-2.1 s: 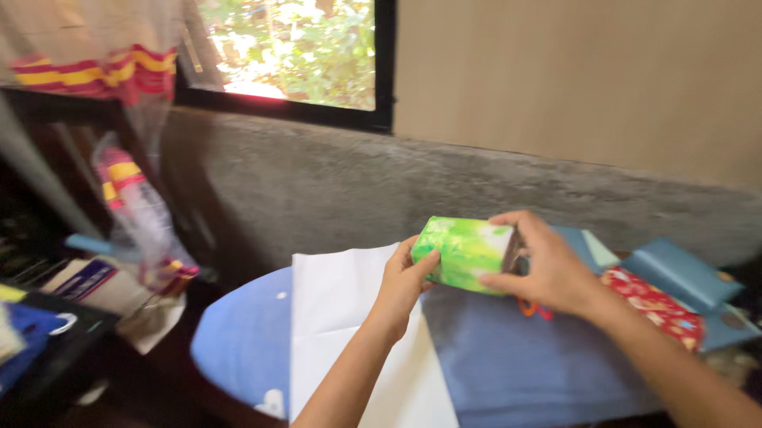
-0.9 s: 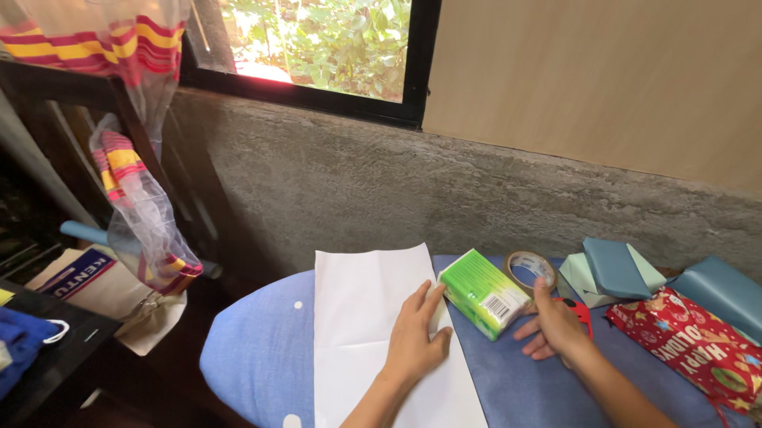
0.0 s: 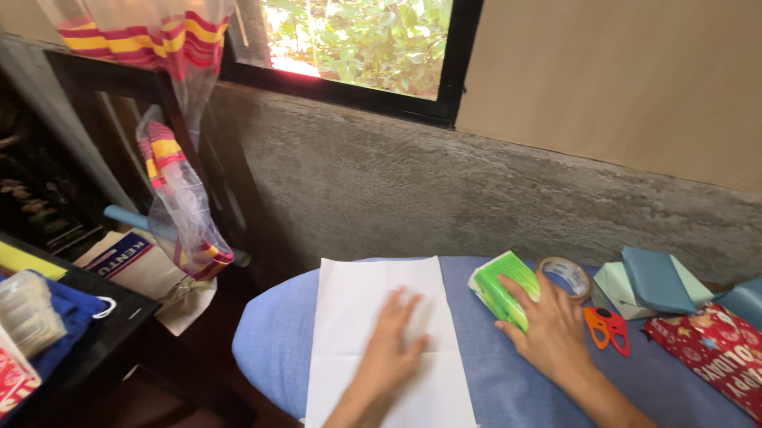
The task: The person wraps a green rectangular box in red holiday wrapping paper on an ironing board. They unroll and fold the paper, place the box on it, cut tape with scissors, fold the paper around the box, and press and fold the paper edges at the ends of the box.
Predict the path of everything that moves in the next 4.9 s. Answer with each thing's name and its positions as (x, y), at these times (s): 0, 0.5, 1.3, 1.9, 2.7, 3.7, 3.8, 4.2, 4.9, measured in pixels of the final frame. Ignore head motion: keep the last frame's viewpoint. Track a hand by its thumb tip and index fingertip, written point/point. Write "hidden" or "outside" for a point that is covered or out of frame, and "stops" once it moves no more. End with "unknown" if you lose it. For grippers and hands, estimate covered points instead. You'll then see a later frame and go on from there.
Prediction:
green rectangular box: (506, 289) (379, 335) (391, 333) (391, 333) (391, 333) (419, 316) (420, 315) (423, 321) (423, 321)
red holiday wrapping paper sheet with white back: (383, 345) (383, 349) (383, 348) (397, 345) (416, 333) (420, 335) (420, 335) (420, 335) (423, 345)
left hand: (423, 337)/(415, 297) (312, 357)/(297, 334) (313, 357)/(302, 337) (332, 344)/(324, 321) (361, 348)/(355, 307) (393, 379)/(372, 302) (392, 378)/(364, 297) (396, 380)/(371, 300) (324, 424)/(350, 381)
right hand: (498, 324)/(501, 272) (395, 375)/(382, 316) (419, 320)/(415, 286) (453, 304)/(463, 298) (470, 287)/(473, 287) (469, 286)/(472, 287) (469, 286)/(473, 287) (469, 287)/(473, 287) (509, 371)/(489, 355)

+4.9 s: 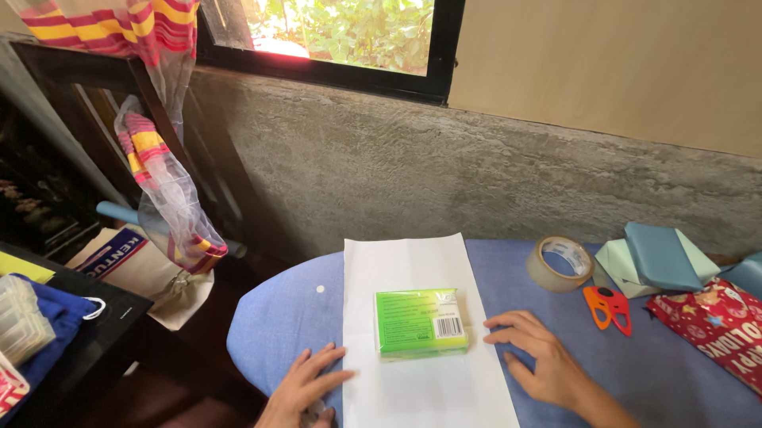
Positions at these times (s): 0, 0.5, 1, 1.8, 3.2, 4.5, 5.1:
red holiday wrapping paper sheet with white back: (421, 335) (423, 340) (410, 318) (416, 305) (407, 301) (413, 321) (413, 303)
left hand: (324, 418)/(348, 374) (341, 401)/(359, 387) (344, 359)/(345, 368) (414, 324)/(392, 287) (453, 339)/(427, 302) (456, 342)/(428, 303) (457, 345)/(427, 302)
right hand: (510, 358)/(490, 342) (510, 379)/(494, 367) (481, 330)/(480, 307) (468, 304)/(462, 307) (409, 249)/(411, 227) (466, 274)/(460, 263) (462, 292)/(447, 293)

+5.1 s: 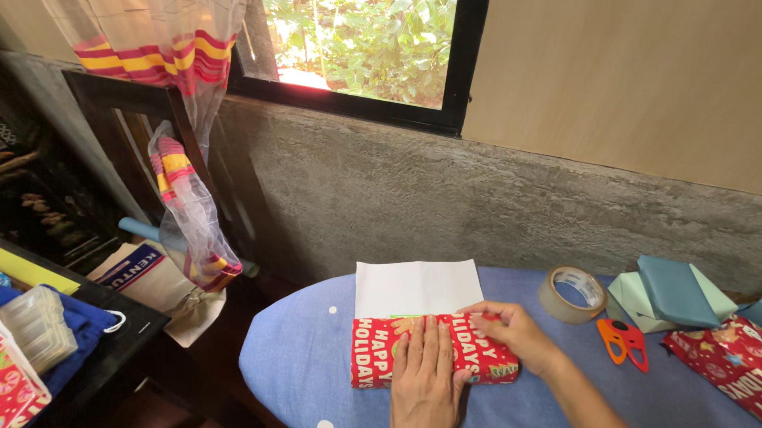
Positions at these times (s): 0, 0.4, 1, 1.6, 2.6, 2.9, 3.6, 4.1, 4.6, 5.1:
red holiday wrapping paper sheet with white back: (426, 326) (426, 323) (428, 322) (428, 349) stops
roll of clear packing tape: (573, 295) (573, 295) (573, 295) (573, 295) (573, 295) (568, 293) (403, 363) (344, 377) (331, 388) (314, 397)
left hand: (469, 369)/(441, 325) (469, 369)/(443, 325) (470, 368)/(442, 322) outside/(451, 411) (464, 382)/(472, 334) (496, 395)/(491, 335) (413, 412)/(390, 391) (367, 421)/(330, 402) (354, 426)/(317, 409) (331, 417)/(306, 402)
right hand: (475, 317)/(460, 316) (483, 313)/(466, 319) (500, 297)/(463, 316) (517, 293)/(471, 309) (543, 308)/(559, 290) (549, 307)/(565, 297) (398, 418)/(429, 329) (340, 415)/(351, 369) (326, 411)/(335, 387) (315, 425)/(315, 400)

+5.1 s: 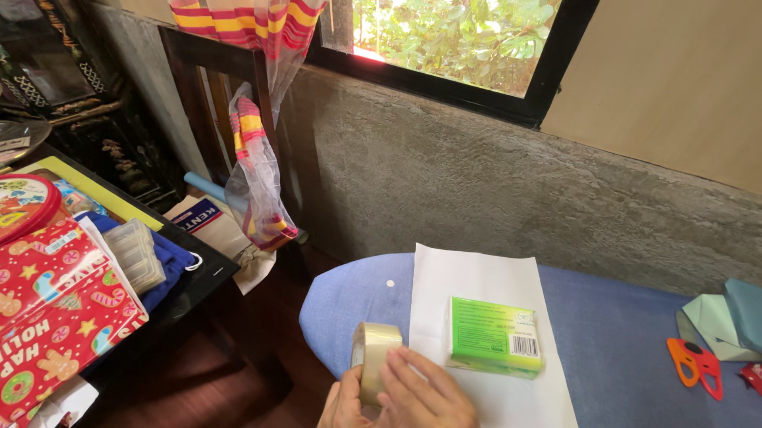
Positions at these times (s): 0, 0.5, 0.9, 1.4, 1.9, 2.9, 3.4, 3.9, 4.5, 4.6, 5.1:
roll of clear packing tape: (377, 363) (372, 362) (370, 361) (362, 358) (373, 364) (373, 361) (375, 363) (380, 370) (422, 376) (426, 379) (432, 382)
left hand: (393, 384)/(368, 366) (386, 384)/(363, 366) (385, 374)/(375, 386) (375, 380)/(368, 376) (399, 394)/(381, 391) (398, 404)/(383, 372) (399, 405)/(382, 371) (407, 411)/(386, 379) (435, 410)/(418, 381) (439, 411)/(420, 378) (448, 418)/(432, 380)
right hand: (387, 388)/(389, 364) (390, 382)/(393, 350) (387, 380)/(392, 342) (384, 383)/(384, 355) (389, 379)/(394, 364) (396, 359)/(397, 341) (398, 361)/(399, 350) (407, 356)/(407, 352) (451, 357)/(454, 356) stops

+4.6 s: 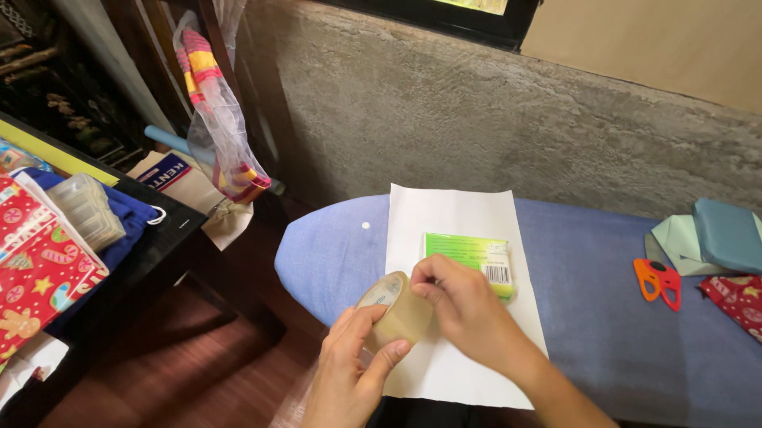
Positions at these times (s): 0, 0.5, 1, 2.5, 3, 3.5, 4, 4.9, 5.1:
roll of clear packing tape: (394, 313) (399, 315) (379, 301) (525, 298) (452, 301) (373, 291) (359, 305) stops
red and orange scissors: (656, 277) (656, 277) (656, 277) (662, 276) (633, 280) (498, 278) (406, 304) (396, 305) (398, 297)
left hand: (408, 342)/(389, 313) (416, 348)/(401, 314) (416, 319)/(391, 289) (542, 286)/(539, 279) (453, 298)/(453, 283) (362, 288)/(370, 278) (336, 299)/(344, 291) (343, 297)/(351, 295) (347, 300)/(353, 294)
right hand: (421, 289)/(421, 288) (419, 291)/(417, 286) (426, 293)/(425, 283) (664, 283)/(691, 300) (633, 300)/(664, 305) (513, 305)/(530, 283) (431, 331)/(439, 295) (420, 325)/(425, 300) (422, 319)/(429, 292)

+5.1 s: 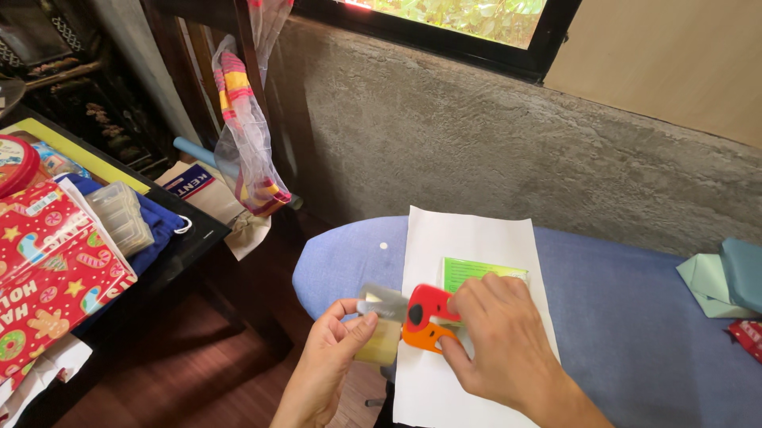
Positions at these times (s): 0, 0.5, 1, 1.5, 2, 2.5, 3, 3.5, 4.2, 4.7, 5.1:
red holiday wrapping paper sheet with white back: (476, 319) (476, 319) (476, 319) (476, 319) (476, 319) (476, 319) (476, 319) (484, 307) (483, 281) stops
roll of clear packing tape: (379, 325) (343, 255) (337, 268) stops
red and orange scissors: (424, 316) (440, 257) (367, 236) (370, 248) (380, 247) stops
left hand: (372, 315)/(377, 310) (373, 258)/(355, 240) (371, 277)/(346, 257) (359, 272)/(354, 255) (425, 328)/(380, 273) (446, 293)/(421, 274) (471, 405)/(491, 380) (477, 394)/(477, 386) (480, 267)/(476, 267) (478, 263)/(476, 263) (487, 280)/(489, 265)
right hand: (447, 341)/(456, 314) (449, 287)/(468, 274) (383, 247)/(387, 248) (389, 251)/(389, 250) (426, 310)/(423, 319) (500, 274)/(494, 278) (505, 273)/(502, 268) (509, 264)/(501, 265) (500, 238)/(494, 230) (506, 270)/(512, 230) (507, 271)/(512, 233)

